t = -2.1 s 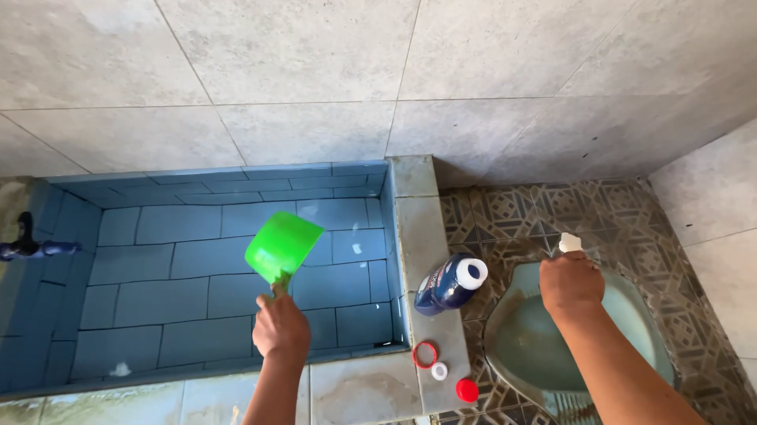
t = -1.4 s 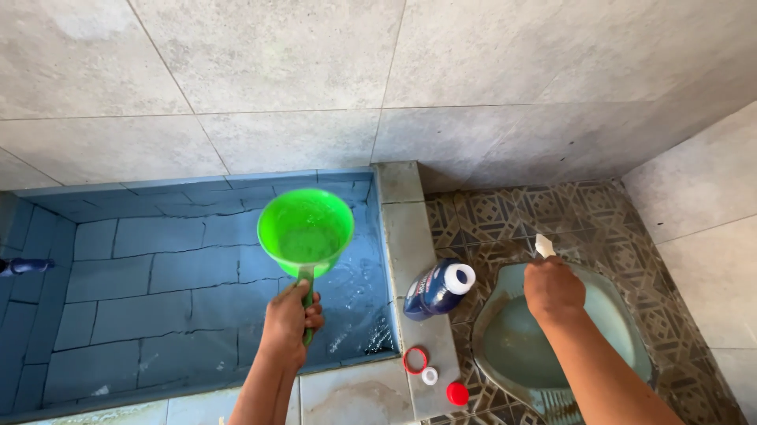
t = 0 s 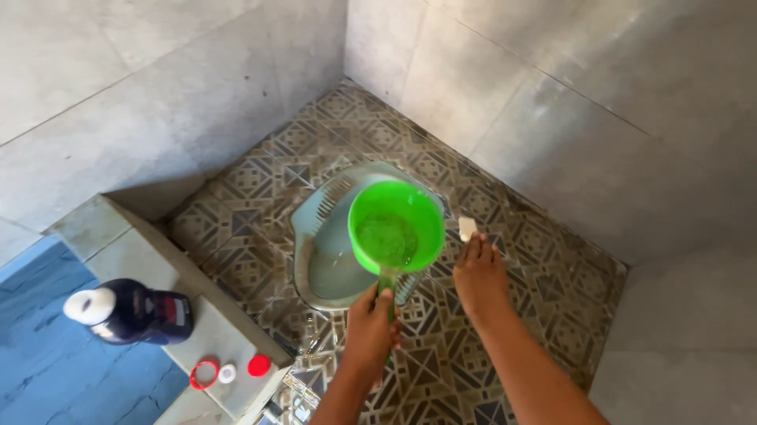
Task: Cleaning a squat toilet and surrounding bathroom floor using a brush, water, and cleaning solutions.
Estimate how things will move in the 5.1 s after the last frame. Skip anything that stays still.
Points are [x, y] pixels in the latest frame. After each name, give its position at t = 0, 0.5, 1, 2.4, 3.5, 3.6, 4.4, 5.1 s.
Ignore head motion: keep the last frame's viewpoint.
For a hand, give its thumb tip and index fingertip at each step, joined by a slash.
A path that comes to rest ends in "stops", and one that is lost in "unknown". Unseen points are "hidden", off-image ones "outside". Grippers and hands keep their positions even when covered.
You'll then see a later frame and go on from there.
green plastic water dipper: [395, 231] [391, 336] [384, 306] [438, 297] [571, 330] [566, 322] [340, 250] [285, 167]
white brush: [467, 229] [462, 306] [447, 312] hidden hidden hidden hidden [329, 248]
left hand: [389, 292]/[398, 301] [394, 380]/[390, 380] [389, 347]/[387, 347] [422, 349]/[425, 346] [544, 355]/[559, 363] [538, 352]/[553, 360] [338, 324]/[321, 290] [269, 262]/[258, 218]
right hand: [468, 275]/[472, 238] [460, 343]/[464, 311] [447, 349]/[451, 320] [445, 341]/[449, 333] [537, 386]/[540, 389] [525, 380]/[529, 384] [327, 294]/[328, 297] [343, 262]/[343, 265]

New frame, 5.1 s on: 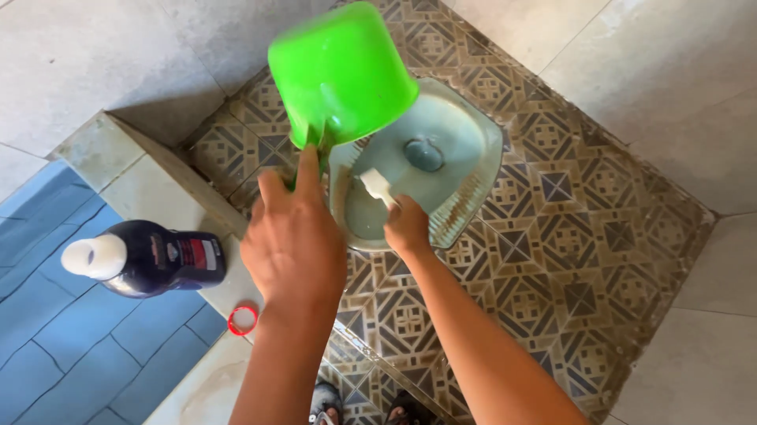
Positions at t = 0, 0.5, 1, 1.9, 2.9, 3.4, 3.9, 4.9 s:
green plastic water dipper: [341, 80] [400, 181] [505, 205] [547, 251] [169, 157] [88, 326] [70, 323] [490, 17]
white brush: [377, 187] [465, 229] [452, 255] [458, 249] [462, 258] [421, 240] [431, 230] [455, 207]
left hand: [321, 209]/[306, 152] [406, 257]/[383, 216] [475, 275]/[474, 283] [473, 283]/[457, 286] [450, 293]/[449, 299] [427, 281]/[435, 281] unknown
right hand: [394, 203]/[392, 207] [469, 251]/[477, 243] [478, 272]/[477, 253] [499, 297]/[495, 306] [302, 317]/[285, 272] [176, 336]/[153, 316] [131, 324]/[168, 332] [563, 169]/[514, 180]

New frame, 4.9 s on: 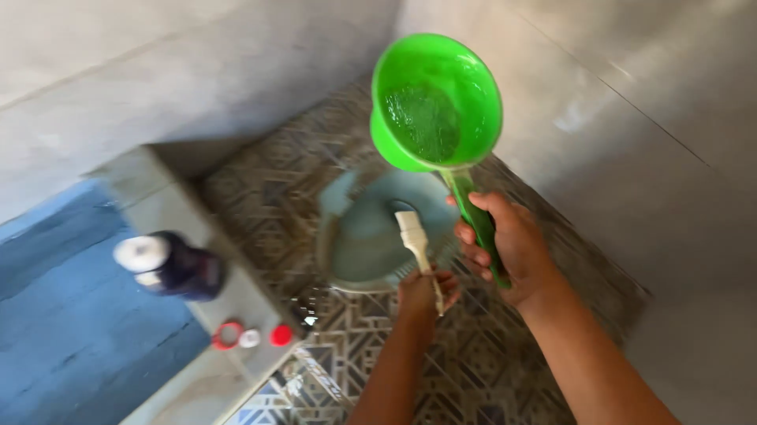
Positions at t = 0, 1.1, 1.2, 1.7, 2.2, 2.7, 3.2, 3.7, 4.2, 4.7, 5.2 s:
green plastic water dipper: [435, 110] [602, 365] [604, 348] [602, 293] [558, 271] [517, 252] [443, 228] [506, 231] [642, 331] [607, 288] [552, 253]
white brush: [414, 238] [518, 301] [517, 301] [508, 279] [479, 267] [447, 266] [362, 250] [421, 250] [479, 296] [478, 288] [442, 264]
left hand: [431, 268]/[438, 265] [516, 320]/[512, 324] [515, 319]/[509, 323] [505, 296]/[500, 296] [474, 296]/[466, 282] [449, 293]/[441, 281] [376, 268]/[375, 267] [413, 272]/[411, 265] [476, 318]/[468, 314] [478, 313]/[468, 307] [445, 299]/[434, 278]
right hand: [474, 200]/[448, 207] [597, 389]/[592, 397] [598, 372]/[594, 380] [606, 333]/[598, 338] [576, 317]/[567, 326] [546, 299]/[544, 306] [473, 276]/[472, 282] [528, 279]/[521, 285] [635, 363]/[634, 375] [604, 329]/[609, 323] [556, 293]/[556, 300]

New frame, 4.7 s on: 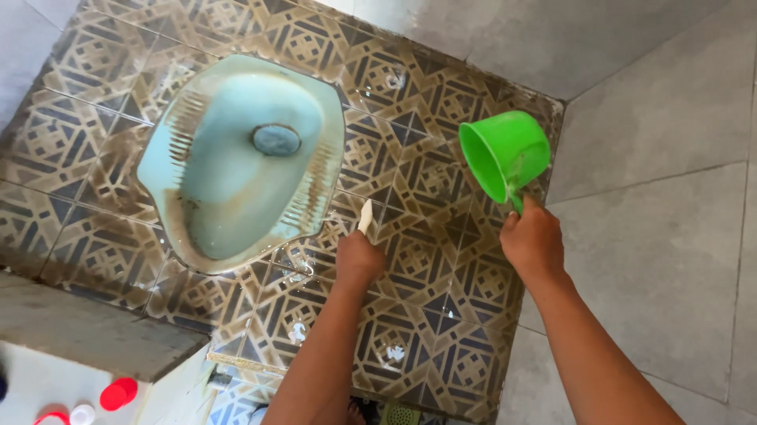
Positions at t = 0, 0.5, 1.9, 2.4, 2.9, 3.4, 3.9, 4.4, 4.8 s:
green plastic water dipper: [504, 158] [417, 146] hidden outside outside hidden [157, 172] [309, 232] [433, 174]
white brush: [365, 217] [295, 220] hidden hidden outside hidden outside [237, 225] [303, 147]
left hand: [373, 248]/[363, 244] [315, 264]/[295, 240] unknown
right hand: [511, 215]/[517, 201] [437, 200]/[443, 205] unknown

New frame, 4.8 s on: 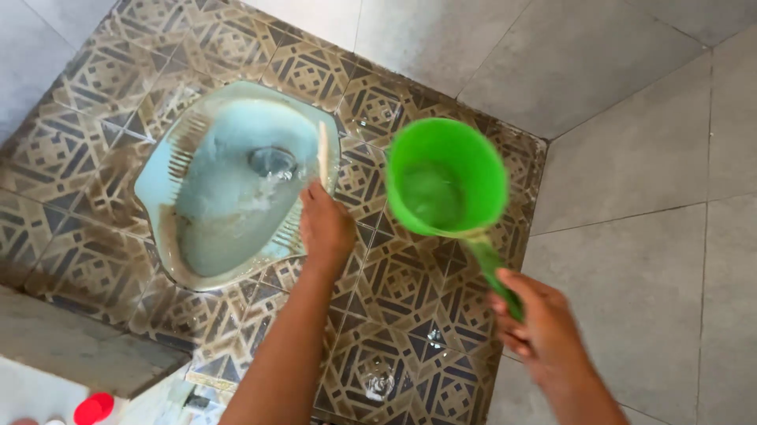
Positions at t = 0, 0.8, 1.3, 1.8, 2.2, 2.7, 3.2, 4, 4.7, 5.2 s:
green plastic water dipper: [447, 183] [433, 173] [291, 90] [183, 107] [127, 112] outside outside outside stops
white brush: [323, 156] [372, 171] [272, 150] [186, 173] [19, 195] outside outside outside outside outside
small white bottle plug: outside outside outside outside outside outside outside outside [21, 406] outside
left hand: [333, 207]/[317, 182] [385, 211]/[372, 191] [285, 181]/[279, 172] [212, 220]/[186, 188] [90, 246]/[48, 223] outside outside outside outside outside
right hand: [503, 274]/[496, 290] [478, 237]/[477, 233] [347, 166]/[353, 154] [270, 213]/[248, 167] [161, 217]/[163, 185] outside outside outside/[31, 411] [29, 423]/[13, 399] outside

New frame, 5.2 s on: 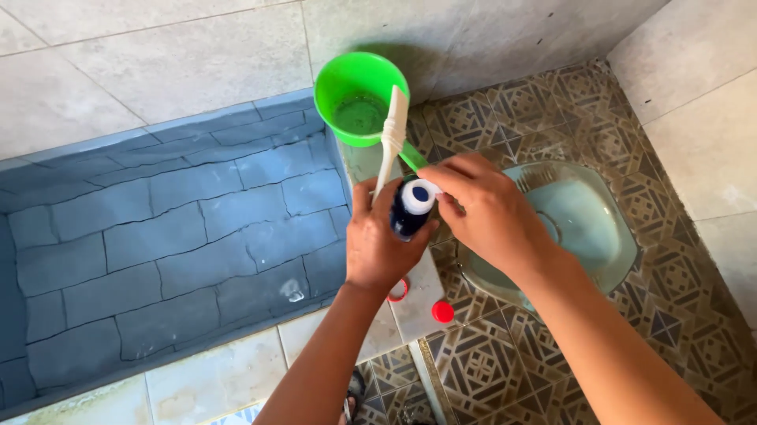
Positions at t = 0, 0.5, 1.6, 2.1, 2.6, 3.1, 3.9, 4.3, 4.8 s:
white brush: [392, 135] [387, 142] [384, 143] [384, 145] [375, 149] [378, 148] [323, 205] [560, 384] outside
small white bottle plug: [431, 187] [410, 196] [419, 194] [419, 194] hidden hidden hidden hidden hidden
red bottle cap: [442, 312] [442, 312] [442, 312] [470, 215] [409, 194] [410, 194] [421, 214] stops
left hand: [435, 226]/[401, 179] [429, 223]/[399, 182] [423, 224]/[394, 184] [424, 225]/[396, 184] [420, 223]/[392, 183] [421, 219]/[392, 181] [347, 300]/[358, 268] outside/[524, 410] outside
right hand: [441, 197]/[426, 172] [435, 213]/[412, 190] [456, 234]/[466, 226] [458, 234]/[467, 206] [400, 197]/[441, 194] [413, 202]/[421, 184] [471, 242]/[464, 226] [552, 414]/[527, 409] outside

